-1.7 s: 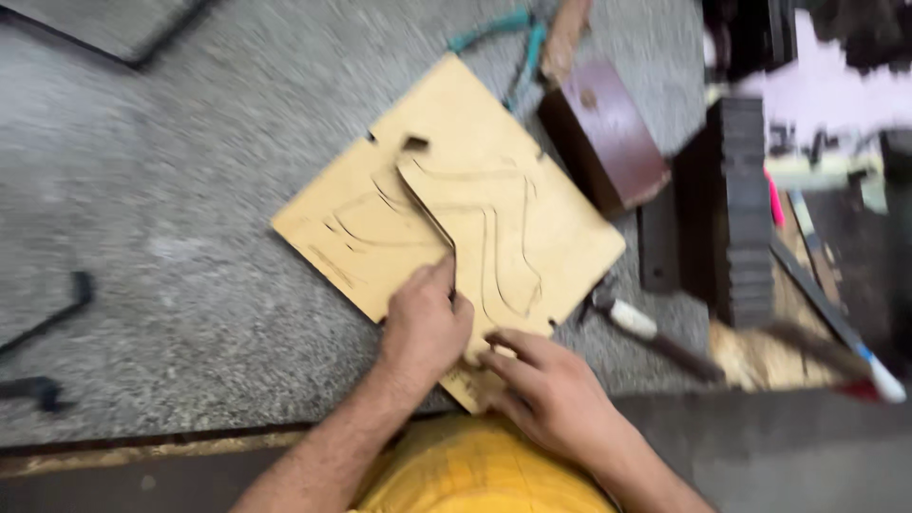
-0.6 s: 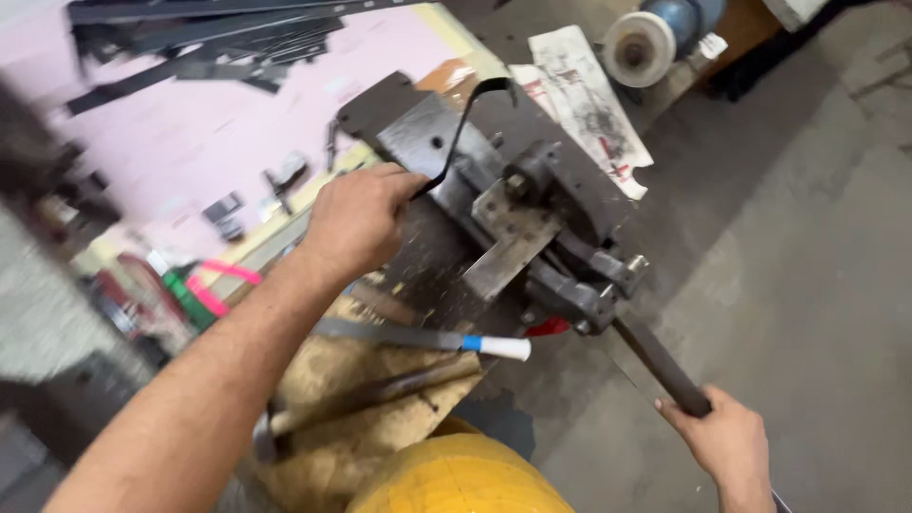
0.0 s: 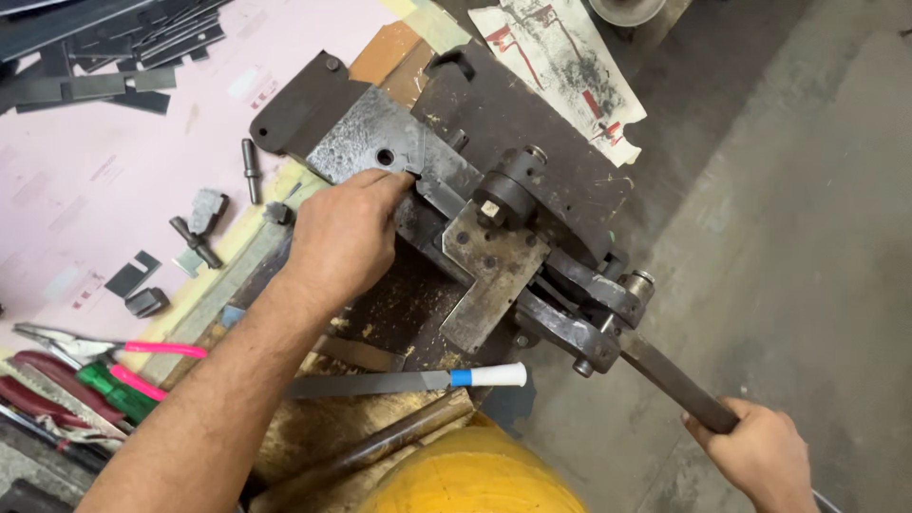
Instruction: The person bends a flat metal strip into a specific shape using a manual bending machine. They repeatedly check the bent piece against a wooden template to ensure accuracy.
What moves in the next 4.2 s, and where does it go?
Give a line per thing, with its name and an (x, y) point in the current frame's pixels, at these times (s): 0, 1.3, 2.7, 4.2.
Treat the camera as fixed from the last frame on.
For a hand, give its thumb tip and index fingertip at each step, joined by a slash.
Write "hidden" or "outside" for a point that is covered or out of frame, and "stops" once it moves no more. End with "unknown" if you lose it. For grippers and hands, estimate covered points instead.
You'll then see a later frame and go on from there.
bent dark metal strip: (418, 174) (422, 189) outside outside
long steel lever of the bending machine: (712, 413) (720, 428) outside hidden
left hand: (382, 215)/(408, 184) (358, 212)/(416, 192) outside outside
right hand: (691, 426)/(713, 425) (705, 449)/(709, 443) outside outside

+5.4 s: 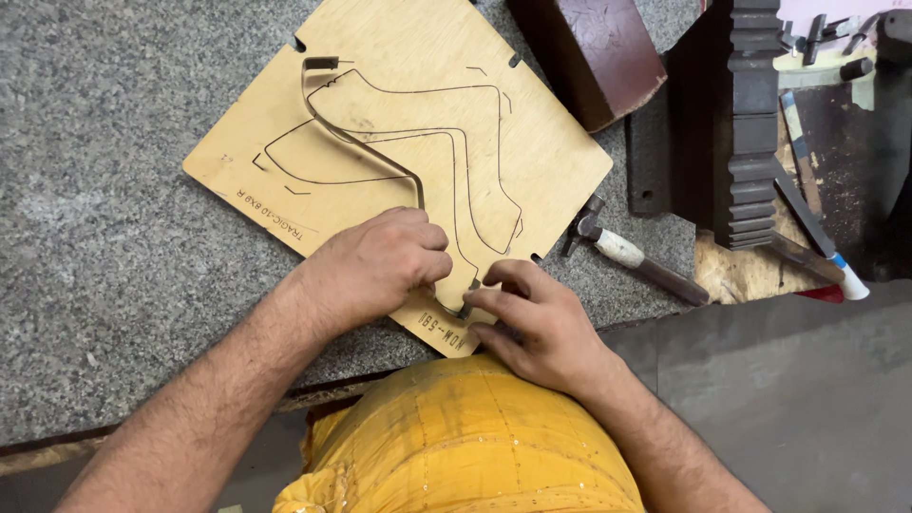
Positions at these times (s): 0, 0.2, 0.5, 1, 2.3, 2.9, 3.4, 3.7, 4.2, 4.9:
bent dark metal strip: (418, 178) (419, 178) (422, 177) (423, 183) (424, 164) (421, 171) (549, 178) outside outside (879, 140)
long steel lever of the bending machine: outside outside outside outside outside outside outside outside (869, 409) (882, 430)
left hand: (428, 278)/(424, 280) (427, 278)/(423, 278) (401, 219)/(406, 185) (443, 245)/(415, 213) (436, 252)/(418, 225) (443, 223)/(414, 198) (536, 238)/(531, 206) (898, 257)/(894, 234) outside (868, 143)/(871, 140)
right hand: (475, 331)/(467, 297) (453, 329)/(452, 310) (458, 326)/(455, 312) (459, 335)/(452, 318) (464, 319)/(455, 307) (458, 323)/(450, 310) (685, 341)/(715, 316) outside (828, 404)/(840, 421) (852, 424)/(853, 442)

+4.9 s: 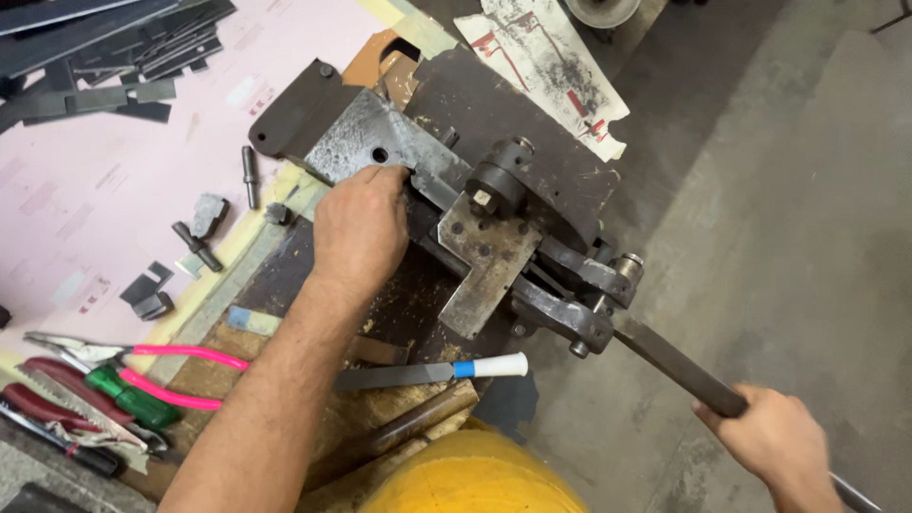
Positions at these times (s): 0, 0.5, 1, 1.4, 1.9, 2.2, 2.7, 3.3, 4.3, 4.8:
bent dark metal strip: (410, 170) (417, 167) (413, 167) (418, 132) (425, 153) (419, 139) (329, 468) outside outside outside
long steel lever of the bending machine: (724, 402) (720, 399) (703, 397) (732, 413) (740, 418) (709, 410) (705, 424) hidden hidden hidden
left hand: (396, 192)/(404, 174) (390, 201)/(407, 176) (386, 203)/(409, 179) (380, 174)/(416, 153) (380, 185)/(401, 183) (383, 172)/(402, 140) outside outside outside outside
right hand: (695, 407)/(720, 410) (702, 416)/(720, 418) (689, 420)/(704, 420) (714, 427)/(741, 431) (720, 432)/(748, 437) (686, 420)/(702, 416) (662, 388)/(707, 344) outside outside outside

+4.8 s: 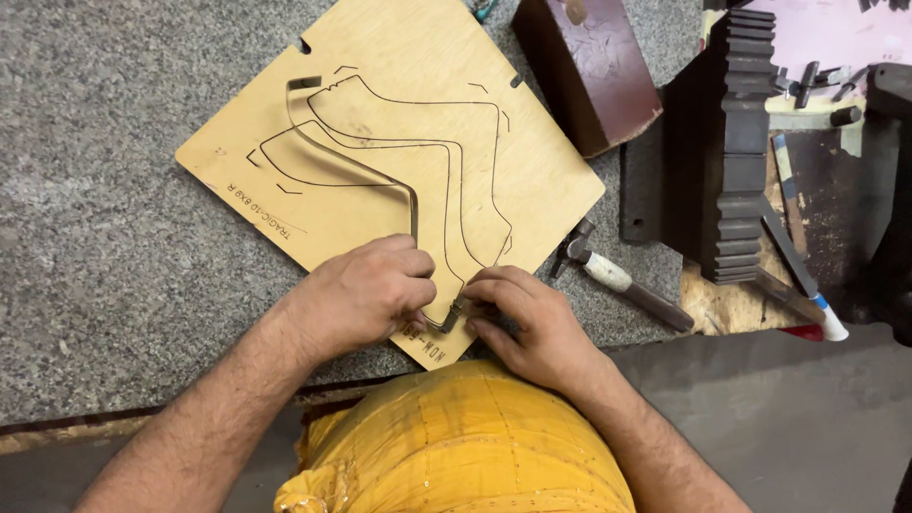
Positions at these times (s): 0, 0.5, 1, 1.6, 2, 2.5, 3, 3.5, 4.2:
bent dark metal strip: (412, 192) (421, 191) (421, 199) (414, 198) (417, 197) (420, 196) (416, 198) (444, 210) (661, 364)
small hammer with white-taped handle: (627, 286) (627, 286) (627, 286) (627, 286) (627, 286) (627, 286) (627, 286) (627, 286) (664, 336)
left hand: (419, 320)/(405, 308) (423, 317)/(413, 310) (409, 270)/(390, 235) (427, 255)/(414, 236) (426, 248)/(411, 227) (430, 264)/(411, 240) (428, 265)/(409, 234) (457, 322)/(475, 321) (707, 329)/(707, 314)
right hand: (473, 327)/(469, 295) (471, 327)/(451, 319) (473, 331)/(454, 326) (474, 326)/(451, 325) (480, 327)/(450, 322) (473, 326)/(453, 323) (472, 328)/(453, 325) (536, 353)/(538, 337) (678, 369)/(685, 347)

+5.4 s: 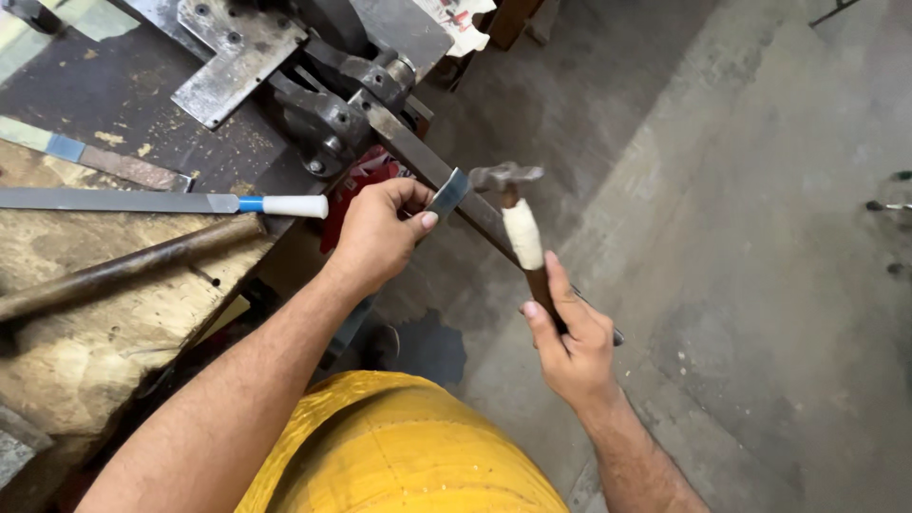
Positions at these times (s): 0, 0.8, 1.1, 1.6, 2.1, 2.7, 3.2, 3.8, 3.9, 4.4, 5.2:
bent dark metal strip: (435, 214) (442, 199) (437, 194) (421, 239) outside outside outside outside outside outside outside
small hammer with white-taped handle: (532, 262) (517, 264) (506, 260) (547, 286) (239, 396) (5, 378) stops
left hand: (436, 218)/(436, 211) (440, 212)/(433, 201) (440, 209)/(430, 202) (443, 177)/(442, 167) outside outside outside outside outside outside outside
right hand: (528, 306)/(548, 253) (523, 302)/(539, 257) (519, 306)/(529, 257) (531, 331)/(557, 281) (282, 403)/(219, 407) outside outside outside outside outside outside

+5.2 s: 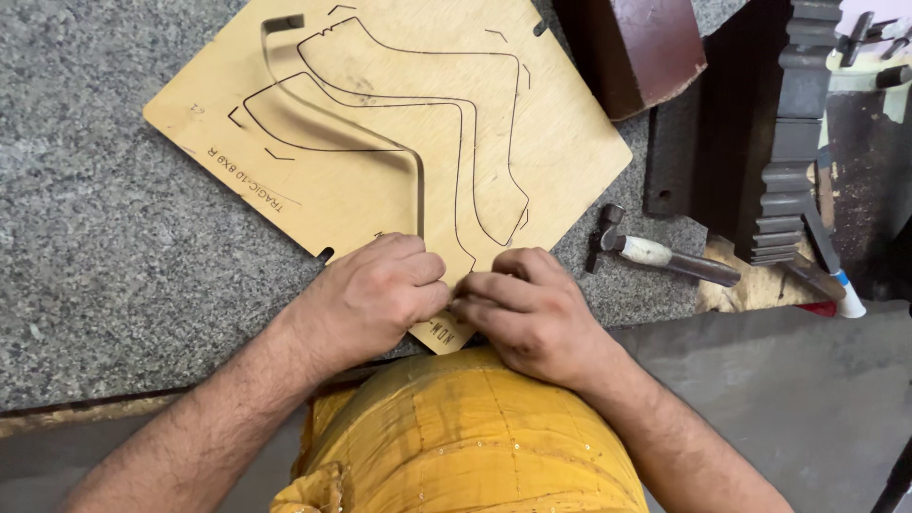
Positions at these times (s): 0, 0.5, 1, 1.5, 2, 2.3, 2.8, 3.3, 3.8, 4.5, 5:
bent dark metal strip: (418, 155) (420, 159) (427, 162) (420, 160) (425, 159) (468, 165) (841, 302) (857, 201) (866, 148) (876, 148) (873, 149)
long steel lever of the bending machine: (901, 477) (901, 477) (901, 477) (901, 477) (901, 477) (901, 477) (901, 477) (873, 396) (851, 414) (835, 409) (836, 411)
left hand: (430, 301)/(426, 303) (400, 252)/(398, 225) (435, 244)/(424, 214) (413, 250)/(402, 226) (420, 286)/(449, 264) (473, 289)/(482, 292) (794, 327)/(828, 324) (903, 169)/(903, 181) (857, 148)/(861, 148) (852, 145)/(869, 149) (847, 144)/(868, 150)
right hand: (473, 318)/(458, 302) (477, 315)/(455, 305) (479, 317)/(457, 306) (474, 314)/(467, 304) (478, 311)/(464, 302) (528, 311)/(521, 312) (879, 357)/outside (814, 375)/(846, 377) (823, 396)/(827, 419) (814, 405)/(813, 403) (813, 405)/(809, 403)

